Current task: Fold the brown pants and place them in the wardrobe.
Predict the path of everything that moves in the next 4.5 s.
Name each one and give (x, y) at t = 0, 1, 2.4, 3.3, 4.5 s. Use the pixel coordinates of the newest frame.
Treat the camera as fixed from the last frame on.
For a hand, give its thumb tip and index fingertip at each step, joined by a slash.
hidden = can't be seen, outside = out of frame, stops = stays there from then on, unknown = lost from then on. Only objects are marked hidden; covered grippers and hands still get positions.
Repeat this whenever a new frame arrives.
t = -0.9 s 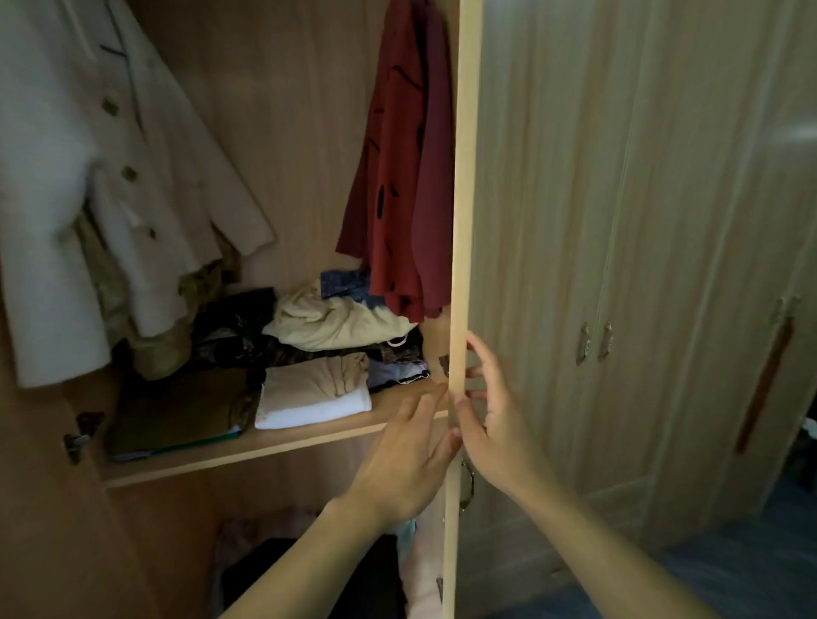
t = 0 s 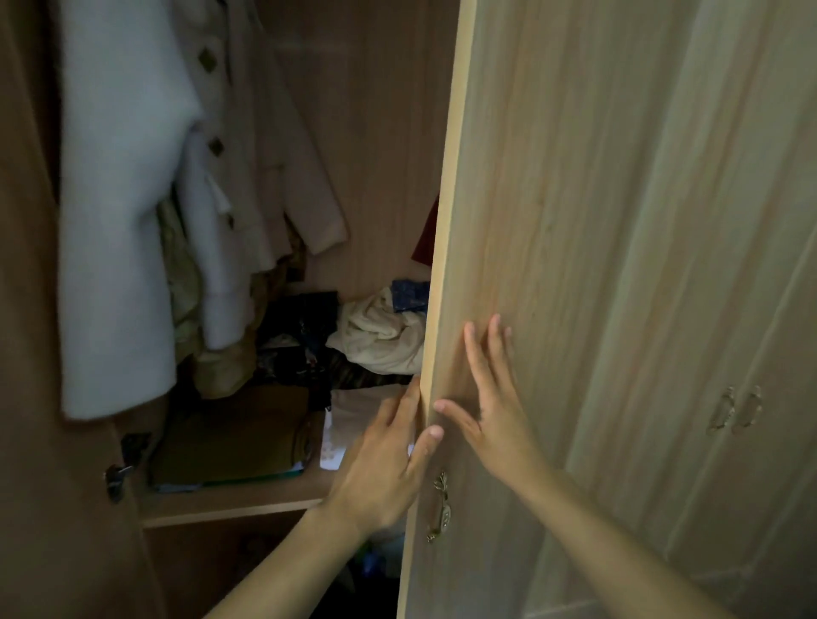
light wooden wardrobe door with brass handle: (526, 306) (509, 291) (514, 257) stops
light wooden wardrobe door with brass handle: (36, 421) (36, 421) (36, 421) outside (220, 233)
left hand: (441, 427)/(426, 371) (404, 391)/(379, 359) outside unknown
right hand: (433, 399)/(475, 323) (400, 378)/(427, 304) outside outside (369, 452)/(375, 356)

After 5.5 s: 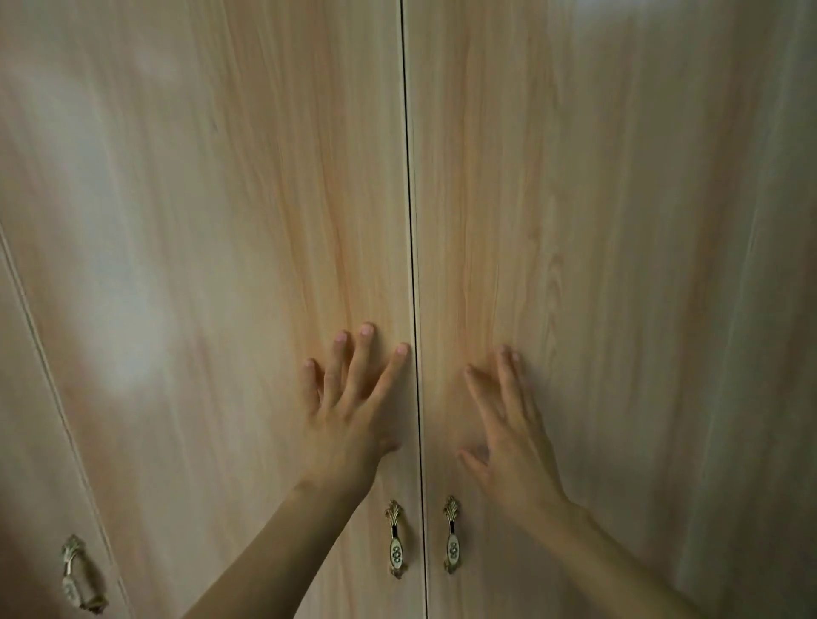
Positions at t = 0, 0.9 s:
light wooden wardrobe door with brass handle: (232, 306) (208, 312)
left hand: (397, 461)/(391, 351) (383, 423)/(372, 382)
right hand: (459, 456)/(472, 365) (474, 412)/(497, 351)

